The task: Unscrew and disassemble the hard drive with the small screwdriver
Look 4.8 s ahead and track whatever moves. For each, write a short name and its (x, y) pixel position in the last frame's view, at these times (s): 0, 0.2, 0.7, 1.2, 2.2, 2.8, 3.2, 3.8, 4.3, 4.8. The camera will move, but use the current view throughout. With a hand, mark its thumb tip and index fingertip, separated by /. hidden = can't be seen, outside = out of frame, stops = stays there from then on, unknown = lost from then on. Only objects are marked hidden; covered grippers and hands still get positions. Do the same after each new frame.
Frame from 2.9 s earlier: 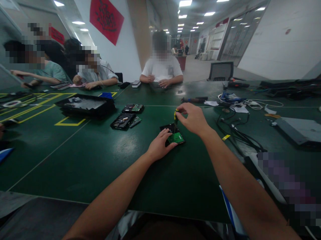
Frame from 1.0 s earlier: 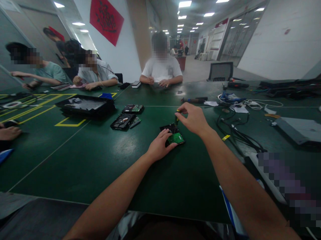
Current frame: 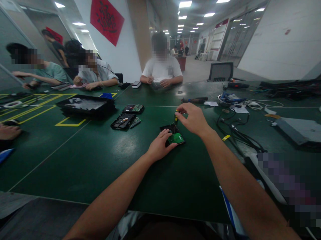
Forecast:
right hand: (177, 113)/(178, 112) (177, 113)/(179, 112) (176, 114)/(178, 113) (176, 114)/(179, 113) (175, 118)/(177, 115) (176, 120)/(177, 117) (177, 120)/(176, 117) (177, 121)/(176, 117) (178, 122)/(176, 119) (179, 124)/(176, 122)

